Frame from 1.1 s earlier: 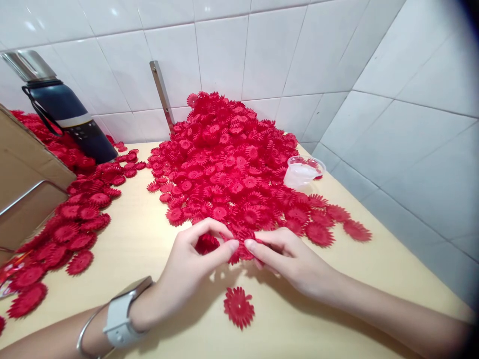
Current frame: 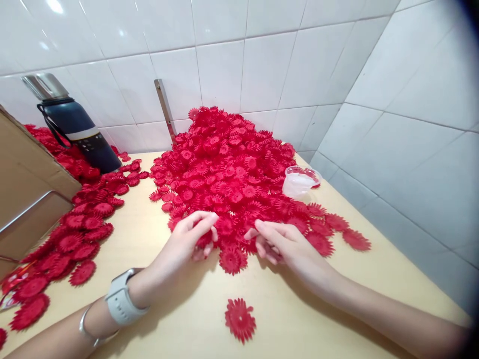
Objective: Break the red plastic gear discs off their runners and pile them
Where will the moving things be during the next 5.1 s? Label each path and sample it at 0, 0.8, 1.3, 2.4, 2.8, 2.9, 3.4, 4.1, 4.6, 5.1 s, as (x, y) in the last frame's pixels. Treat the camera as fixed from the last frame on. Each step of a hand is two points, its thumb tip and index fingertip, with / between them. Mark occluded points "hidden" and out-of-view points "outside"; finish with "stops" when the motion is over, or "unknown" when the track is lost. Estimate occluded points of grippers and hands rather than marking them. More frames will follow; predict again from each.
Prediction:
red plastic gear disc bunch: (204, 238) (232, 248) (236, 258) (203, 245) (205, 247) (204, 247) (236, 267) (249, 267) (256, 262) (250, 271)
left hand: (216, 216)/(220, 224) (246, 264)/(242, 234) (253, 281)/(247, 251) (212, 223)/(210, 234) (210, 227)/(211, 240) (214, 234)/(216, 244) (230, 267)/(232, 282) (229, 251)/(224, 266) (246, 260)/(249, 275) (264, 302)/(237, 287)
right hand: (255, 222)/(253, 247) (249, 245)/(252, 255) (241, 256)/(245, 271) (245, 317)/(239, 328) (242, 209)/(242, 208) (227, 234)/(239, 238) (241, 266)/(250, 279) (260, 271)/(272, 289) (250, 274)/(263, 275) (253, 275)/(267, 294)

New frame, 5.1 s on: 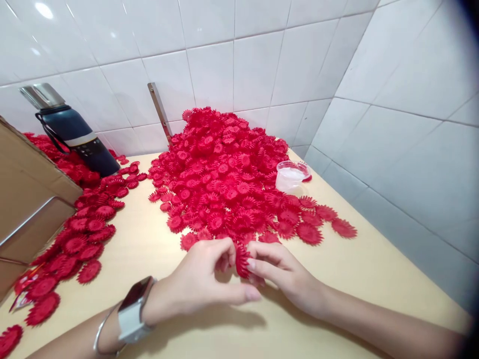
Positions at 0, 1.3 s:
left hand: (255, 286)/(232, 276) (241, 261)/(237, 281)
right hand: (244, 263)/(258, 279) (262, 263)/(267, 281)

